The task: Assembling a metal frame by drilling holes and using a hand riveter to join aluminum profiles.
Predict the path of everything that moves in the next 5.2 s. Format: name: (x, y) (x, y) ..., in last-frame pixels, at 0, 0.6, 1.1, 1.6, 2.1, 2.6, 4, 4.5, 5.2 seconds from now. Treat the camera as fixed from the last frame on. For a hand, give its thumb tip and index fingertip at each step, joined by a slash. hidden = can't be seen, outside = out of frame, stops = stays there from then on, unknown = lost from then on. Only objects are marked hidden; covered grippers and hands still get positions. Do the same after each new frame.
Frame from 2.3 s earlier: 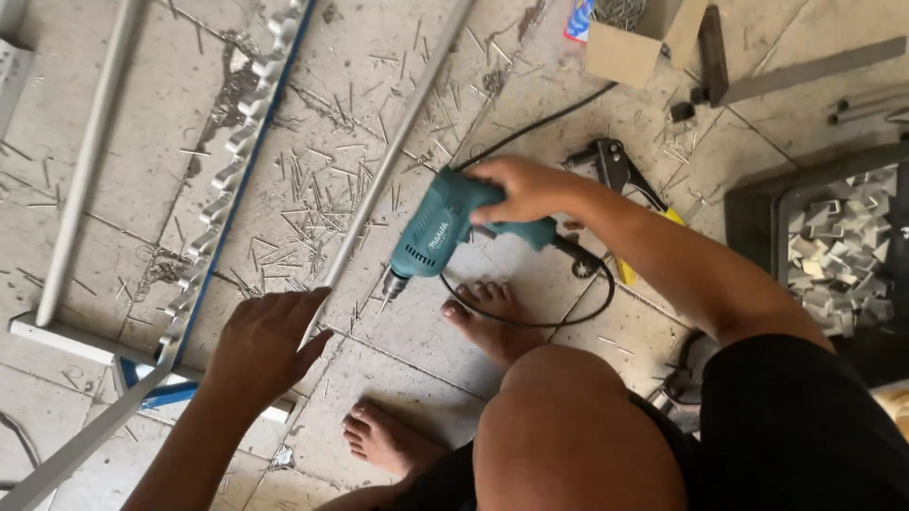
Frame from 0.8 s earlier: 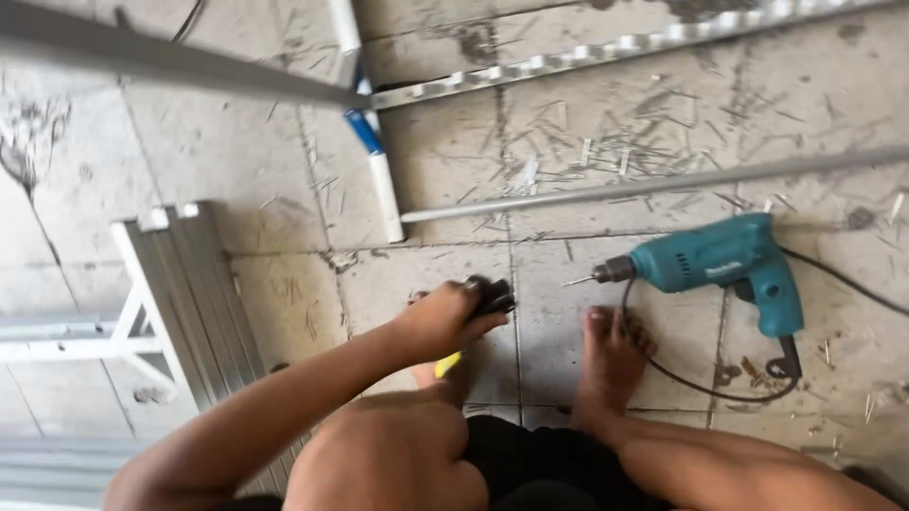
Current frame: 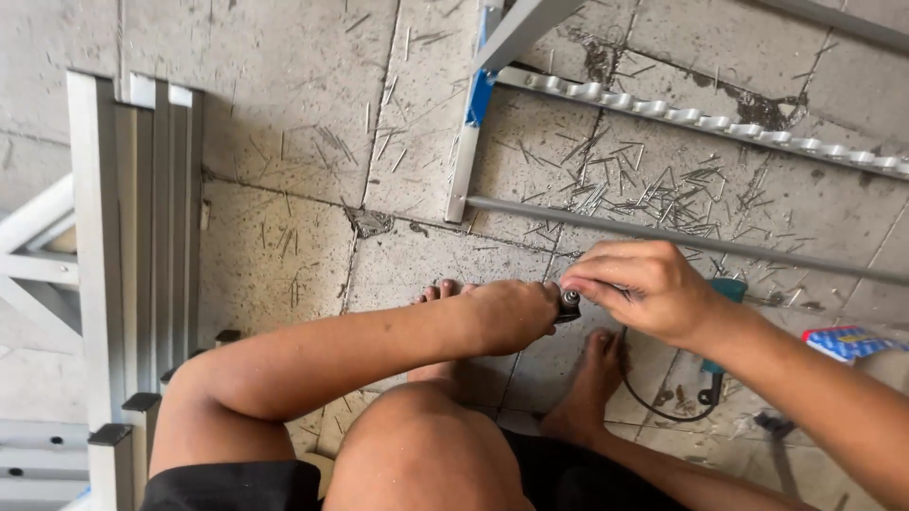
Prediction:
black hand riveter with yellow grips: (562, 307) (579, 305) (594, 280) (565, 268) (542, 234) (544, 235) (538, 262) (540, 272) (523, 252)
left hand: (543, 321)/(529, 313) (549, 317)/(534, 306) (559, 245)/(571, 255) (508, 225)/(452, 173) (497, 221)/(431, 173) (493, 228)/(430, 174) (480, 199)/(527, 229) (472, 207)/(524, 235) (464, 193)/(518, 224)
right hand: (575, 281)/(567, 282) (554, 246)/(547, 256) (550, 347)/(545, 317) (545, 280)/(554, 317) (529, 249)/(563, 286) (533, 250)/(559, 287) (543, 330)/(570, 316) (550, 346)/(572, 329) (547, 332)/(567, 321)

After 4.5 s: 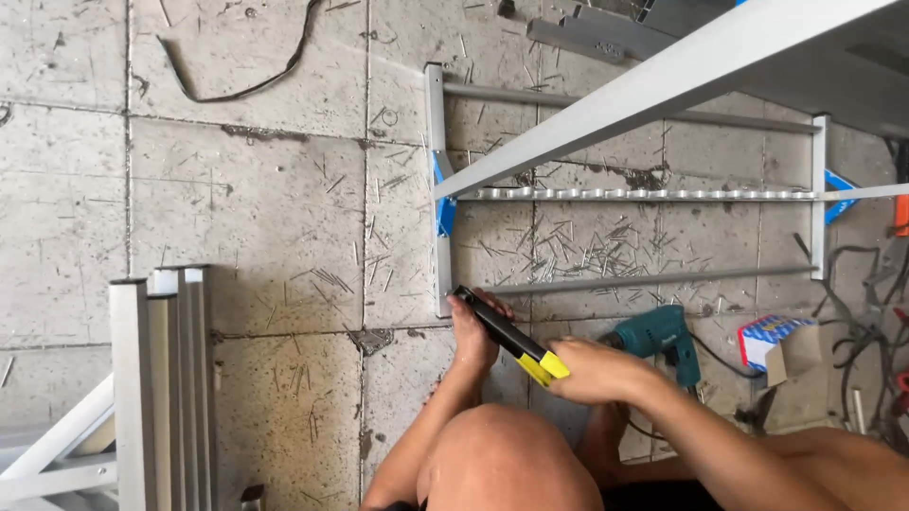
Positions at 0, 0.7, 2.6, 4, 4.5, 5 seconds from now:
black hand riveter with yellow grips: (508, 335) (499, 326) (576, 377) (575, 362) (631, 234) (551, 188)
left hand: (440, 295)/(489, 306) (432, 286)/(483, 298) (568, 398)/(568, 367) (564, 367)/(564, 341) (651, 205)/(620, 209) (541, 134)/(533, 156)

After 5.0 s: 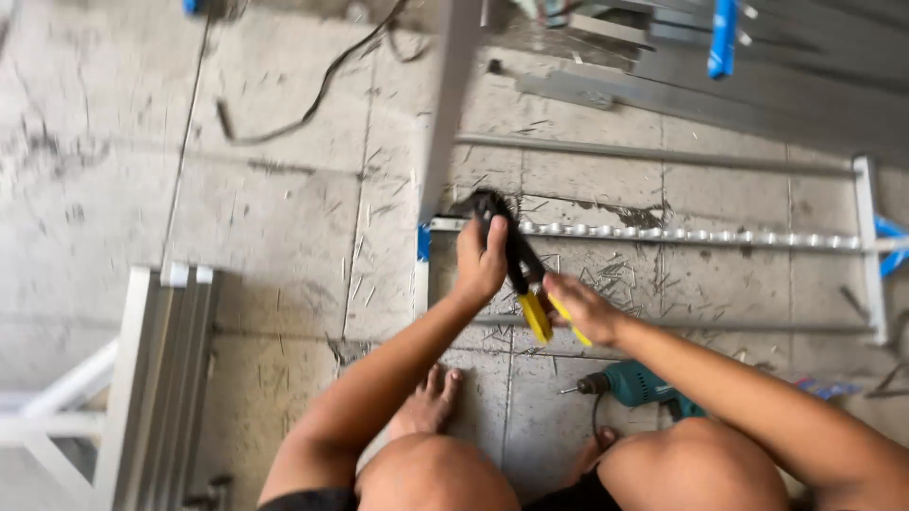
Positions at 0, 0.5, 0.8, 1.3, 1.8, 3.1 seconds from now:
black hand riveter with yellow grips: (517, 263) (492, 162) (502, 168) (504, 154) (495, 164) (499, 161)
left hand: (501, 216)/(503, 232) (504, 265)/(487, 245) (485, 231)/(469, 212) (450, 175)/(457, 162) (446, 140)/(483, 138) (452, 140)/(489, 143)
right hand: (541, 277)/(527, 276) (507, 172)/(513, 187) (512, 169)/(525, 187) (509, 146)/(534, 171) (527, 213)/(542, 208) (532, 186)/(545, 184)

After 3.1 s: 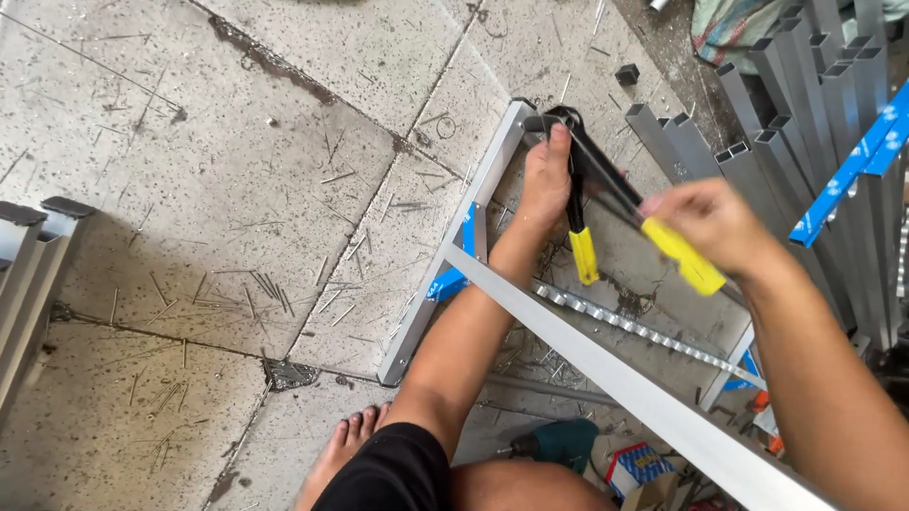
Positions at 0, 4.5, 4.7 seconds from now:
left hand: (556, 126)/(591, 157) (281, 500)/(280, 427) (411, 358)/(404, 298)
right hand: (625, 249)/(631, 250) outside outside/(650, 499)

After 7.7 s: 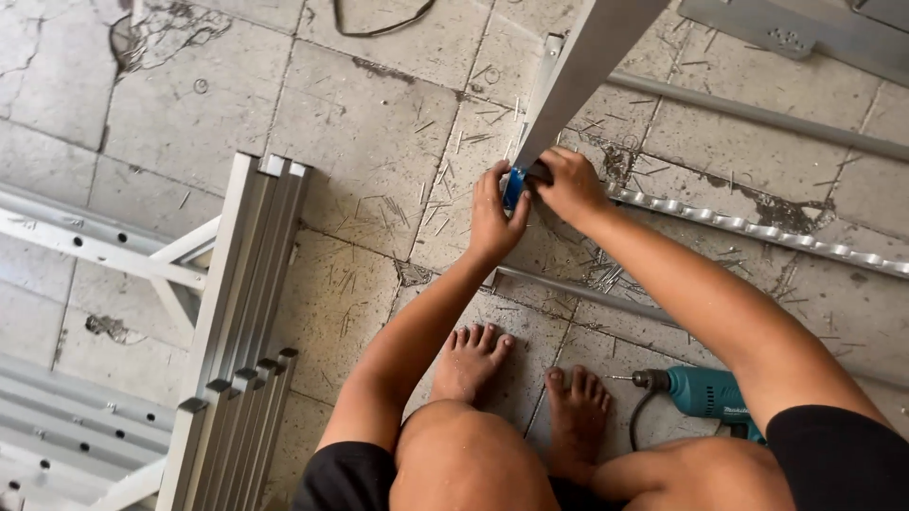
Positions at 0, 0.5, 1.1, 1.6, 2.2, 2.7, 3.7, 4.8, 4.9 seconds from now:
teal electric drill: (706, 393) (706, 393) (716, 408) (788, 407) (670, 247) (639, 237) (637, 239) (634, 221) (635, 222)
left hand: (527, 196)/(510, 164) (542, 191)/(516, 156) (543, 183)/(522, 171) (553, 192)/(528, 183) (539, 184)/(526, 183) (538, 181)/(523, 172) (540, 183)/(527, 183) (538, 183)/(520, 166) (537, 182)/(518, 162)
right hand: (537, 180)/(537, 167) (581, 205)/(595, 157) (730, 443)/(736, 440) (818, 465)/(803, 405) (689, 290)/(717, 234) (660, 280)/(689, 217) (659, 284)/(683, 222) (662, 246)/(679, 196) (660, 249)/(680, 201)

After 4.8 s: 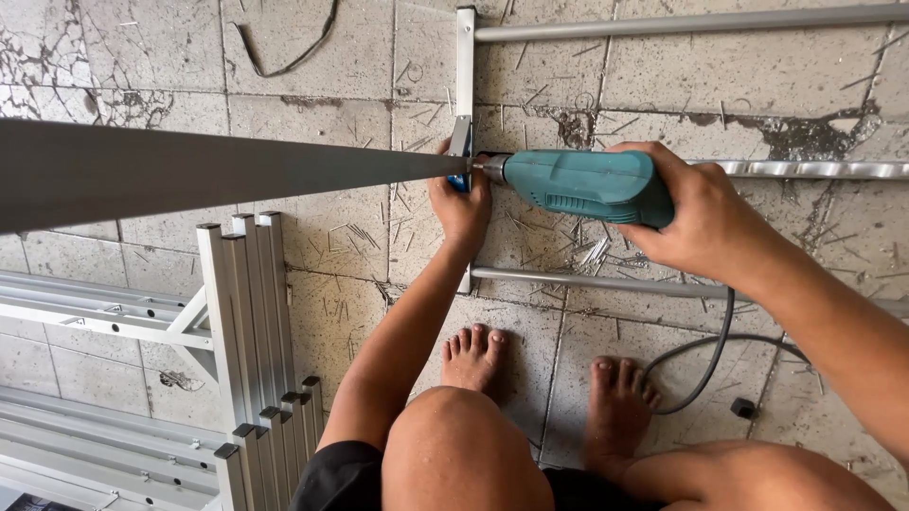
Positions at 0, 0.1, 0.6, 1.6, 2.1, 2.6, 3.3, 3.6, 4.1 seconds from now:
teal electric drill: (585, 186) (587, 187) (591, 196) (587, 202) (584, 202) (583, 192) (576, 189) (563, 192) (571, 191)
left hand: (484, 162)/(461, 148) (483, 162)/(458, 145) (482, 158)/(466, 151) (484, 155)/(475, 166) (484, 158)/(469, 161) stops
right hand: (616, 213)/(615, 153) (614, 217)/(618, 160) (609, 238)/(624, 174) (606, 245)/(626, 181) (596, 231)/(618, 184) (594, 225)/(618, 176) (596, 223)/(613, 170) (587, 223)/(592, 169) (595, 225)/(594, 165)

